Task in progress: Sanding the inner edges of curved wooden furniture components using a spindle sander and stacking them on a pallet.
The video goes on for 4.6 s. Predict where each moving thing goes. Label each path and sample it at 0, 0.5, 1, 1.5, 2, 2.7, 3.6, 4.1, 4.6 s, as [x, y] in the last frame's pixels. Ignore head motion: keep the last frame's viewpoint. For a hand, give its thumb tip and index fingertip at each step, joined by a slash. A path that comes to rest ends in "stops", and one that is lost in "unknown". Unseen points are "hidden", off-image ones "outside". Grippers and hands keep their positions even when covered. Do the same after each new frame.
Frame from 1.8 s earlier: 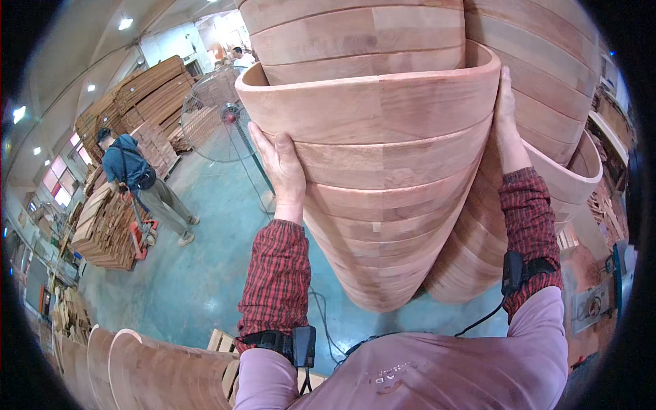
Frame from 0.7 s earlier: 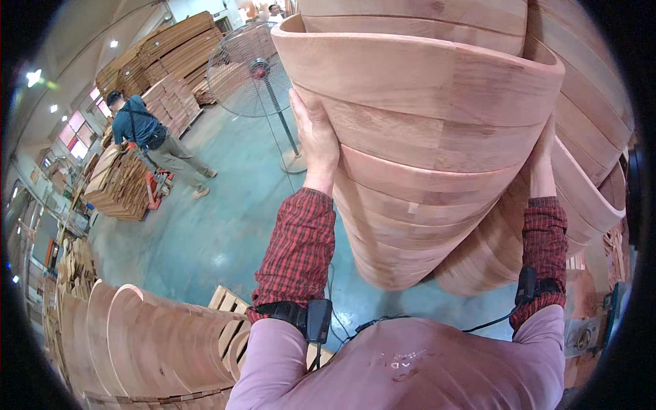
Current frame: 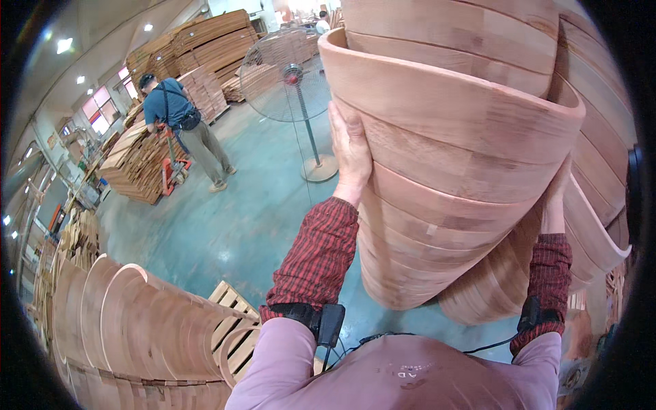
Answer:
stack of nested wooden tub shells: [449, 159] [447, 156] [453, 155] [455, 156] [458, 155] [432, 186] stops
left hand: [353, 118]/[331, 104] [358, 124]/[330, 105] [334, 83]/[325, 73] [339, 82]/[331, 69] [350, 88]/[335, 77] [356, 371]/[349, 372] outside outside [323, 397]/[324, 399]
right hand: [571, 147]/[555, 133] [560, 163]/[549, 148] [574, 115]/[558, 101] [579, 117]/[559, 103] [582, 123]/[566, 111] [421, 322]/[422, 323] [366, 343]/[371, 342] [336, 350]/[338, 346] [292, 338]/[300, 336]

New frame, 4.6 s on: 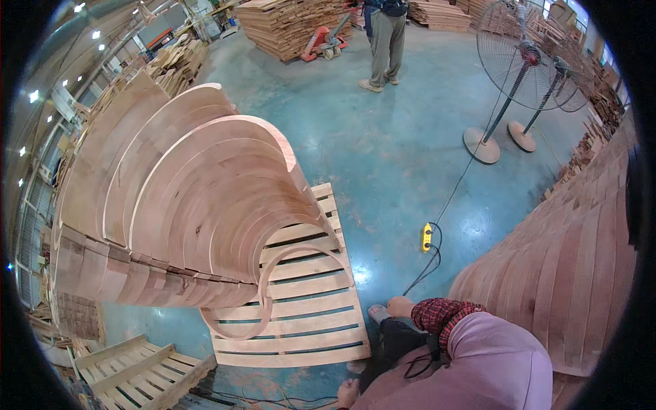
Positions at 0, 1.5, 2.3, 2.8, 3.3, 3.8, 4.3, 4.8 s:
curved wooden strip: [297, 247] [289, 271] [334, 327] [325, 367] [338, 355] [345, 330] [416, 313] [381, 363]
left hand: [360, 381]/[356, 382] [358, 384]/[355, 384] [322, 389]/[324, 392] [283, 406]/[289, 403] [290, 396]/[286, 385] [262, 350]/[244, 342] [323, 334]/[329, 325] outside/[346, 403]
right hand: [384, 311]/[390, 311] [354, 314]/[358, 313] [411, 346]/[415, 350] [408, 367]/[412, 362] [438, 340]/[441, 332] [481, 276]/[466, 287] [473, 295]/[478, 235] [376, 336]/[368, 308]

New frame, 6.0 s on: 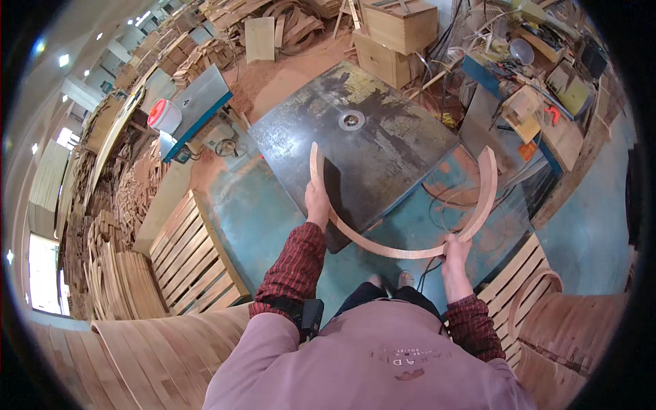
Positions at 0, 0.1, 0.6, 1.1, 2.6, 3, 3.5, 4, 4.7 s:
curved wooden strip: [400, 253] [397, 247] [356, 252] [342, 238] [340, 192] [351, 169] [361, 143] [360, 132] [328, 127]
left hand: [318, 176]/[321, 179] [319, 169]/[322, 173] [324, 150]/[328, 149] [327, 139]/[333, 137] [359, 106]/[365, 107] [369, 91]/[375, 93] [364, 71]/[368, 73] [336, 66]/[341, 69] [289, 83]/[293, 84]
right hand: [447, 235]/[460, 229] [445, 234]/[457, 231] [415, 263]/[430, 265] [407, 266]/[429, 270] [386, 240]/[406, 257] [399, 215]/[417, 234] [412, 171]/[429, 190] [409, 134]/[428, 146] [385, 113]/[401, 111]

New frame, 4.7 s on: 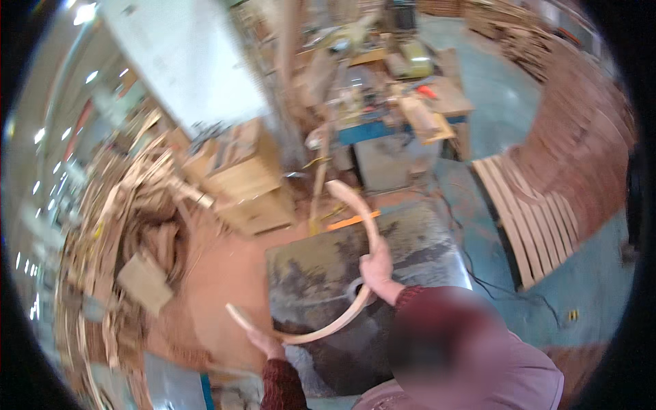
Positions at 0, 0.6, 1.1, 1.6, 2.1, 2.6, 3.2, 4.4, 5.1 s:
curved wooden strip: [343, 320] [354, 344] [362, 346] [362, 352] [355, 365] [341, 394] outside [460, 346] [519, 319]
left hand: [250, 325]/[250, 319] [261, 368]/[247, 368] [372, 344]/[357, 352] [370, 352]/[357, 359] [360, 375]/[345, 377] [343, 403]/[330, 400] outside outside/[350, 362] [446, 295]/[452, 272]
right hand: [370, 255]/[376, 237] [365, 275]/[371, 253] [365, 289]/[370, 267] [321, 235]/[313, 219] [338, 245]/[334, 230] [364, 281]/[364, 261] [379, 306]/[380, 286] [491, 336]/[530, 310] [508, 395]/[510, 387]

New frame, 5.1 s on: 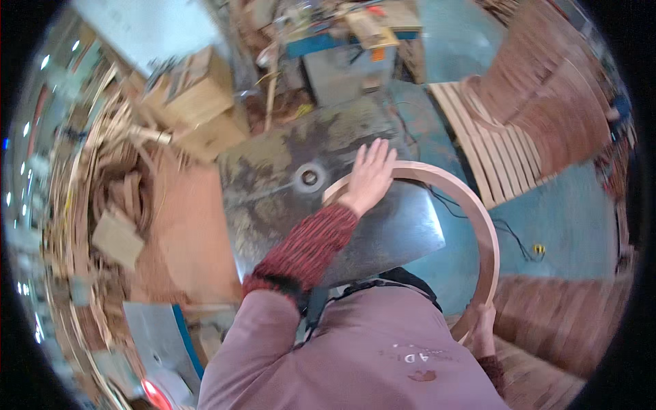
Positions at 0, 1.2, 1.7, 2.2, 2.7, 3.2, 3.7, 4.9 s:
curved wooden strip: [474, 210] [429, 155] [414, 156] [401, 162] [384, 164] [358, 168] [330, 171] [303, 176]
left hand: [390, 177]/[392, 150] [358, 152]/[352, 144] [337, 163]/[328, 152] [313, 176]/[306, 169] [297, 194]/[287, 189] [279, 212]/[268, 211] [265, 228]/[255, 229] [250, 245]/[239, 250]
right hand: [477, 304]/[478, 296] [487, 246]/[472, 250] [476, 234]/[461, 238] [472, 231]/[458, 235] [465, 230]/[456, 230] [454, 218]/[449, 223] [437, 208]/[433, 210] [417, 195]/[416, 187]

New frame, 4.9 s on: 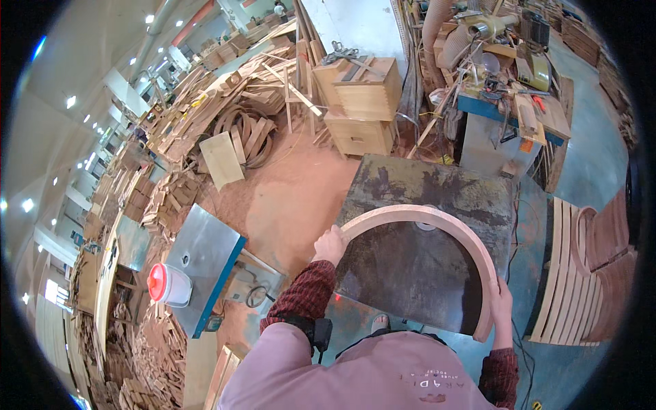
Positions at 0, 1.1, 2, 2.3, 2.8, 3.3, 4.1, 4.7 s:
curved wooden strip: [425, 213] [418, 214] [374, 209] [363, 199] [338, 179] [333, 176] [397, 210] [338, 192]
left hand: [348, 238]/[336, 235] [348, 234]/[336, 234] [318, 247]/[310, 255] [296, 249]/[285, 255] [283, 233]/[275, 240] [271, 240]/[264, 248] [319, 251]/[308, 255] [287, 249]/[274, 256]
right hand: [496, 283]/[499, 277] [496, 287]/[498, 282] [473, 253]/[475, 245] [445, 231]/[448, 221] [414, 195]/[419, 193] [420, 199]/[426, 195] [471, 261]/[475, 243] [415, 213]/[414, 197]

